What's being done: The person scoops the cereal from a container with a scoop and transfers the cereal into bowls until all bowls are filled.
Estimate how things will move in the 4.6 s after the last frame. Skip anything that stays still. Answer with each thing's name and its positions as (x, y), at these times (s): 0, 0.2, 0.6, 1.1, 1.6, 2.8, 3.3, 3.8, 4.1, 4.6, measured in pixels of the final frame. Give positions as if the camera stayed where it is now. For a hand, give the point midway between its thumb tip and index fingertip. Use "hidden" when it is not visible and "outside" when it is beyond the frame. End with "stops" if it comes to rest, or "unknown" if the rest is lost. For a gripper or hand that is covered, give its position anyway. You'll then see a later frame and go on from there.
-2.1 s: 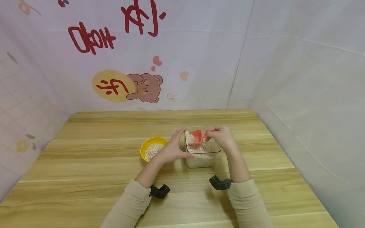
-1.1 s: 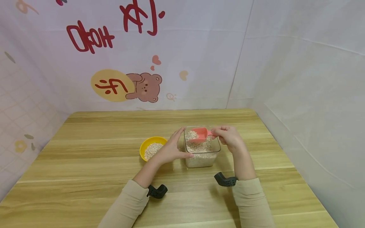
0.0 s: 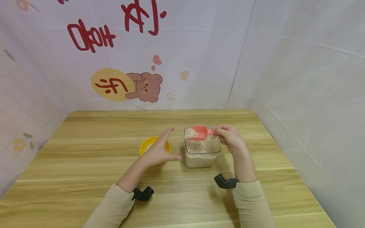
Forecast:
pink plastic scoop: (200, 133) (199, 133) (195, 132) (187, 135) (179, 135) (168, 138) (166, 137) (166, 138) (168, 138) (173, 137)
left hand: (178, 142) (174, 142) (167, 144) (157, 147) (153, 148) (151, 151) stops
right hand: (213, 131) (211, 131) (208, 130) (200, 133) (191, 132) (175, 132) (174, 131) (175, 132) (178, 133) (185, 133)

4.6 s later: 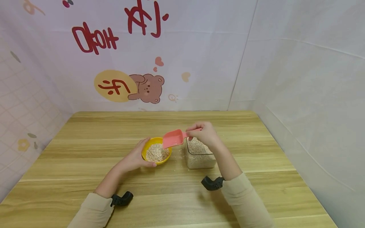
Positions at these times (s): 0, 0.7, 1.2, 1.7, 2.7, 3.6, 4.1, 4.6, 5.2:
pink plastic scoop: (175, 137) (183, 136) (190, 134) (199, 131) (210, 133) (210, 137) (210, 139) (204, 142) (199, 144)
left hand: (153, 151) (156, 147) (162, 145) (169, 144) (187, 142) (192, 142) stops
right hand: (186, 133) (197, 134) (204, 132) (214, 130) (225, 132) (223, 134) (221, 137) (215, 140) (207, 140)

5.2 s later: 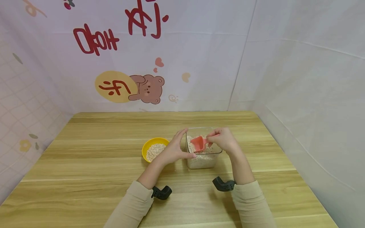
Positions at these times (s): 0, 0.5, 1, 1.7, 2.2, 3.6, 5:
pink plastic scoop: (200, 143) (198, 141) (201, 138) (204, 136) (204, 133) (186, 136) (170, 139)
right hand: (207, 140) (209, 138) (213, 135) (215, 133) (216, 132) (199, 134) (179, 134)

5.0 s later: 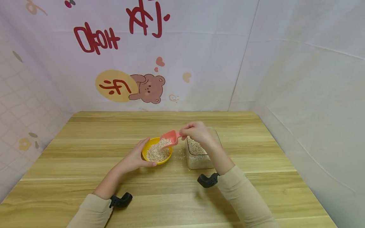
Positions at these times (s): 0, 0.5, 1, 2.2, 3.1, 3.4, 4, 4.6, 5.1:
pink plastic scoop: (171, 139) (169, 138) (169, 137) (173, 139) (186, 136) (190, 134) (202, 133) (208, 135) (209, 138)
right hand: (180, 134) (176, 134) (176, 132) (184, 134) (200, 133) (205, 132) (217, 131) (222, 132) (223, 135)

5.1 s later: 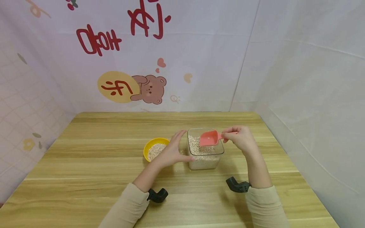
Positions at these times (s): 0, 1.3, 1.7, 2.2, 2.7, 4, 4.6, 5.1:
pink plastic scoop: (210, 138) (207, 141) (204, 142) (201, 142) (200, 141) (202, 140) (205, 137) (206, 136)
right hand: (224, 135) (217, 139) (212, 140) (208, 139) (207, 138) (213, 137) (217, 135) (218, 134)

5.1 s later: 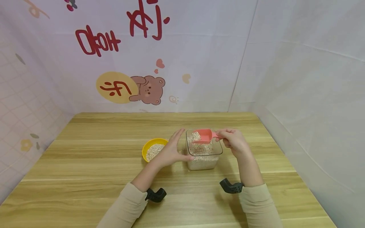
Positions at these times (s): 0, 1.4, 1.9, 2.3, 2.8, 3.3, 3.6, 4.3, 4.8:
pink plastic scoop: (204, 136) (191, 137) (181, 137) (175, 138) (169, 139) (168, 139) (168, 138) (171, 139) (173, 139)
left hand: (190, 142) (163, 146) (154, 148) (153, 150) stops
right hand: (217, 134) (203, 135) (193, 134) (186, 134) (178, 134) (175, 134) (175, 133) (179, 134) (184, 135)

